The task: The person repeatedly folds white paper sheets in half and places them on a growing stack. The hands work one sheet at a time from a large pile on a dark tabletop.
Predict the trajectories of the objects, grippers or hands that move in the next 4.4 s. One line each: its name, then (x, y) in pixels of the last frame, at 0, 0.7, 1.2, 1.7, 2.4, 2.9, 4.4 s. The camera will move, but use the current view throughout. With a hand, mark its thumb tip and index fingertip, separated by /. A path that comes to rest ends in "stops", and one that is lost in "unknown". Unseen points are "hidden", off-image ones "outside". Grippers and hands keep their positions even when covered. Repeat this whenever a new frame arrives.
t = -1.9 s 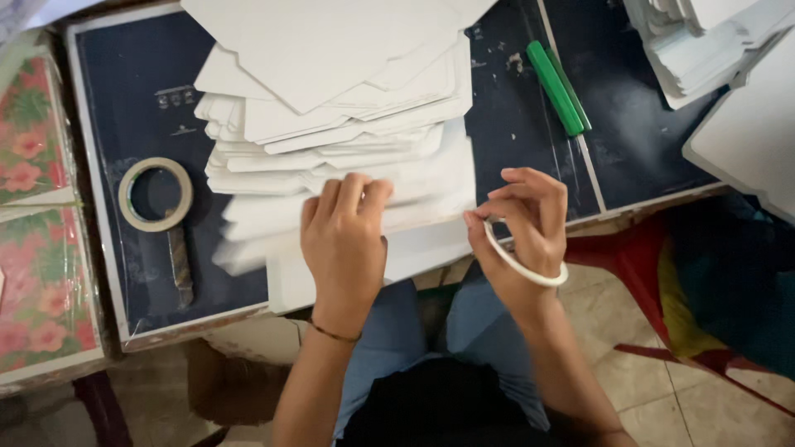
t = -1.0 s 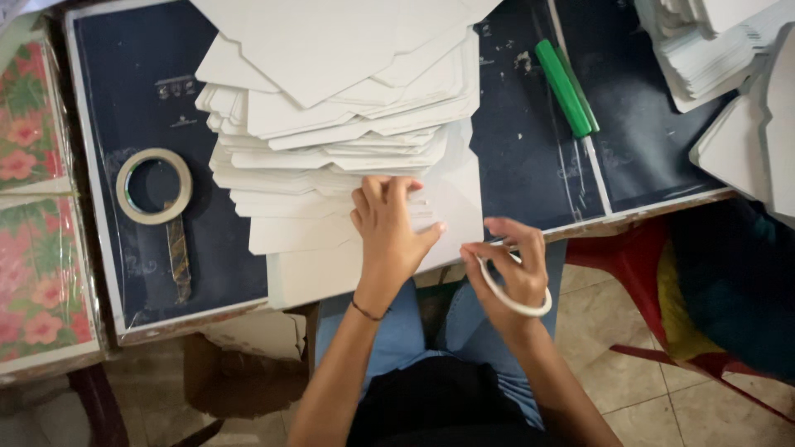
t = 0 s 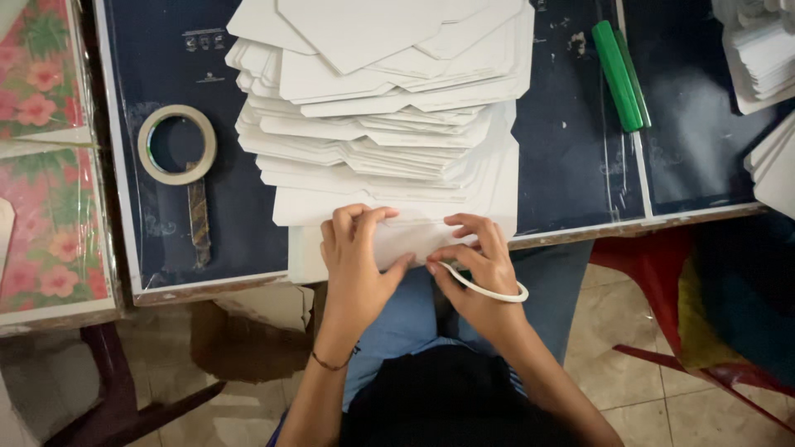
thin white tape roll: (483, 282) (573, 269) (579, 267) (556, 250) (550, 297) (482, 288) (544, 261)
left hand: (410, 264)/(393, 218) (420, 266)/(398, 214) (527, 267)/(511, 214) (478, 248)/(468, 191) (479, 231)/(455, 175) (420, 266)/(386, 201) (462, 272)/(466, 214)
right hand: (431, 263)/(433, 259) (509, 238)/(521, 241) (526, 228)/(534, 235) (500, 223)/(511, 220) (500, 248)/(506, 252) (431, 258)/(433, 259) (492, 237)/(496, 234)

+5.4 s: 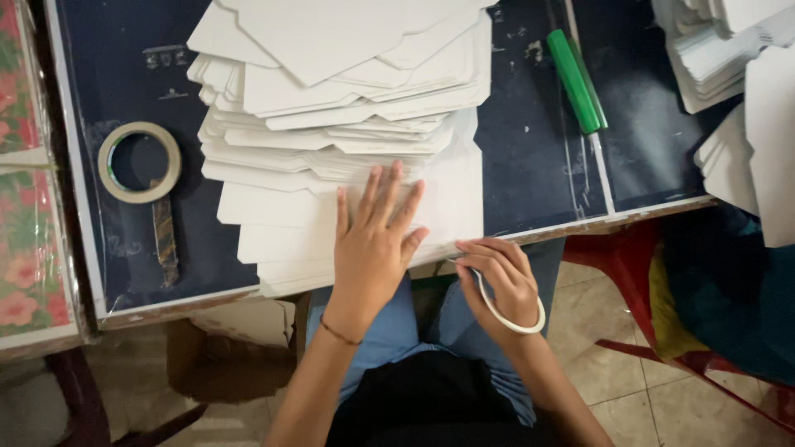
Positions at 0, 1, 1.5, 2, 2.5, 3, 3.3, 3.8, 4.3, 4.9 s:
thin white tape roll: (508, 300) (436, 280) (519, 264) (519, 263) (511, 248) (514, 265) (503, 280) (441, 283) (524, 262) (528, 251)
left hand: (427, 230)/(424, 183) (361, 262)/(334, 201) (372, 266)/(336, 199) (467, 273)/(437, 206) (429, 245)/(421, 202) (450, 227)/(421, 187) (429, 220)/(414, 180) (378, 266)/(336, 204) (409, 262)/(376, 196) (382, 176)/(383, 193)
right hand: (455, 265)/(455, 261) (384, 262)/(386, 258) (463, 240)/(475, 240) (472, 236)/(476, 237) (466, 220)/(470, 218) (469, 223)/(471, 226) (452, 251)/(455, 244) (389, 263)/(385, 257) (473, 237)/(486, 239) (473, 204)/(484, 214)

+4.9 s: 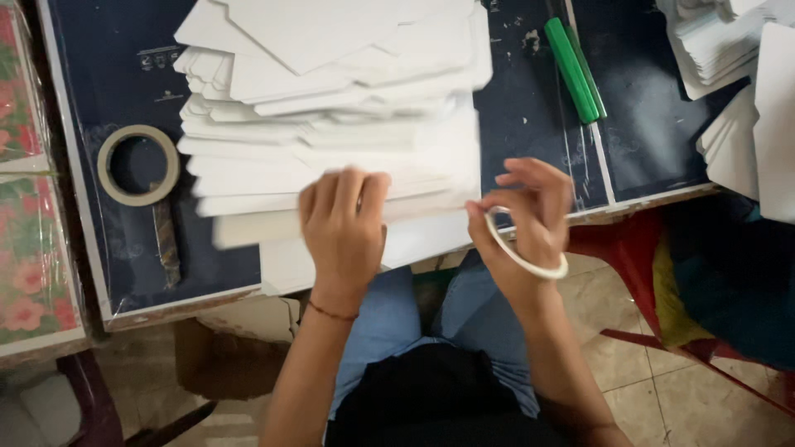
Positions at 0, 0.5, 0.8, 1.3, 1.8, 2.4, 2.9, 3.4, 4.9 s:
thin white tape roll: (525, 245) (508, 254) (510, 287) (443, 282) (522, 255) (525, 246) (505, 254) (468, 279) (515, 238)
left hand: (377, 173)/(379, 191) (438, 226)/(410, 184) (438, 223)/(408, 181) (372, 266)/(330, 206) (391, 259)/(354, 194) (385, 176)/(387, 178) (436, 226)/(405, 197) (392, 242)/(363, 211) (435, 238)/(422, 183)
right hand: (469, 199)/(480, 208) (461, 219)/(466, 223) (465, 241)/(463, 244) (392, 261)/(391, 259) (466, 234)/(478, 233) (466, 201)/(478, 204) (460, 221)/(464, 227) (410, 257)/(417, 255) (468, 211)/(471, 211)

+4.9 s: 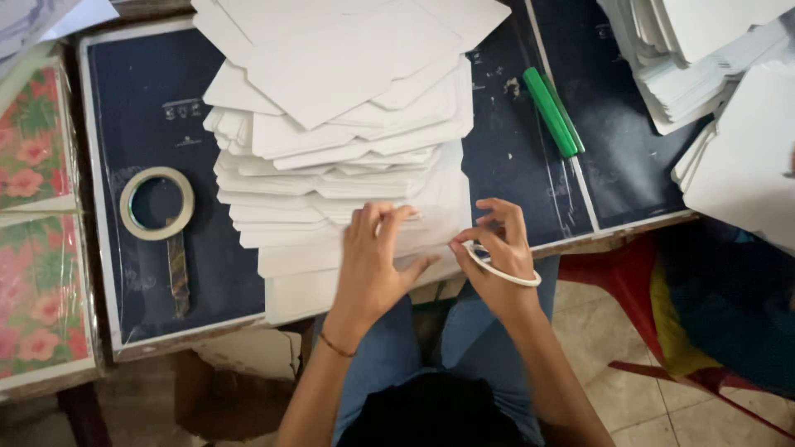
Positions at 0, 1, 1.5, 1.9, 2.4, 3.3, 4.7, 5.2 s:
thin white tape roll: (502, 263) (448, 301) (466, 300) (510, 280) (517, 283) (501, 278) (516, 280) (526, 279)
left hand: (429, 264)/(415, 214) (380, 286)/(351, 234) (379, 298)/(347, 246) (400, 289)/(363, 228) (440, 284)/(440, 242) (445, 254)/(413, 210) (390, 289)/(353, 232) (386, 231)/(389, 227)
right hand: (458, 239)/(460, 239) (398, 289)/(399, 286) (412, 282)/(417, 277) (462, 265)/(470, 262) (469, 254)/(473, 255) (459, 249)/(461, 249) (466, 260)/(477, 259) (470, 235)/(476, 242)

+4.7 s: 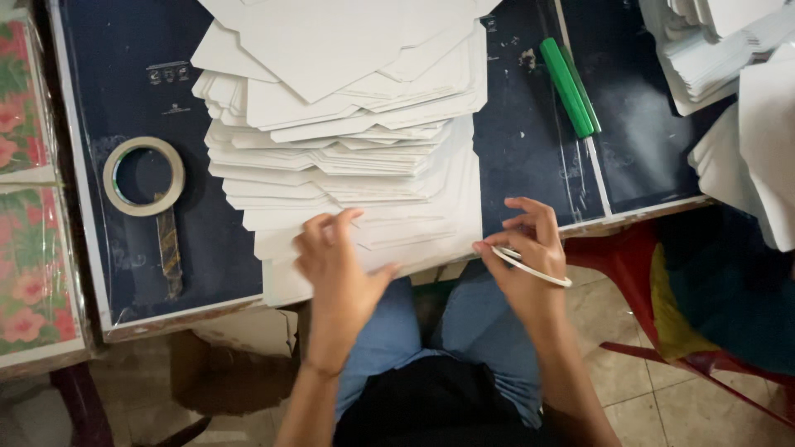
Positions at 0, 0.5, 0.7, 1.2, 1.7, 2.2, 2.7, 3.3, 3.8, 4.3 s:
thin white tape roll: (530, 266) (548, 266) (527, 252) (513, 264) (471, 289) (467, 293) (521, 267) (517, 250) (517, 275) (512, 279)
left hand: (395, 272)/(358, 212) (394, 211)/(398, 207) (401, 204)/(408, 193) (449, 233)/(422, 187) (386, 267)/(356, 201) (386, 280)/(349, 217) (450, 263)/(417, 206) (438, 245)/(435, 198) (451, 234)/(425, 183) (449, 234)/(422, 181)
right hand: (477, 243)/(489, 243) (488, 218)/(495, 225) (478, 217)/(483, 218) (467, 231)/(471, 235) (416, 272)/(418, 265) (410, 265)/(415, 248) (479, 248)/(487, 246) (471, 230)/(474, 225) (468, 235)/(476, 243) (467, 237)/(470, 243)

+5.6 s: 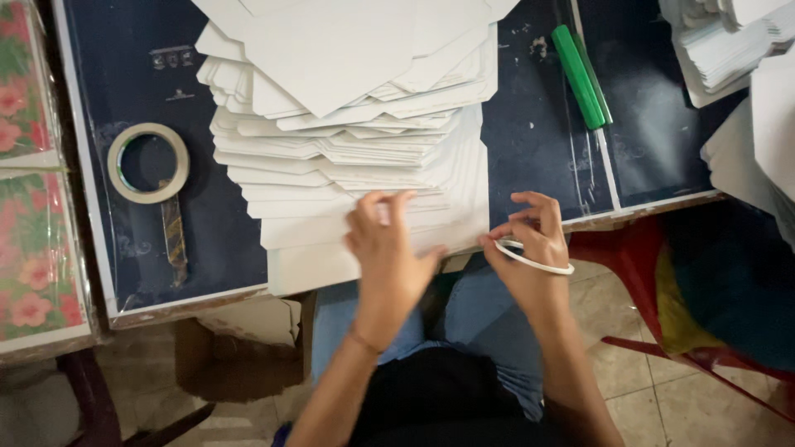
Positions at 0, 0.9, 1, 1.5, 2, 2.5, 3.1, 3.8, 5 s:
thin white tape roll: (533, 256) (523, 248) (522, 251) (504, 277) (461, 283) (531, 258) (522, 240) (524, 285) (534, 258)
left hand: (441, 257)/(411, 198) (444, 233)/(423, 182) (448, 231)/(423, 183) (422, 224)/(408, 177) (392, 269)/(355, 203) (452, 252)/(425, 189) (434, 250)/(431, 186) (451, 229)/(427, 181) (460, 253)/(440, 200)
right hand: (485, 237)/(494, 237) (474, 218)/(481, 210) (475, 220)/(477, 218) (453, 253)/(455, 246) (404, 263)/(408, 259) (482, 235)/(494, 237) (467, 218)/(477, 217) (473, 246)/(477, 248) (486, 234)/(499, 237)

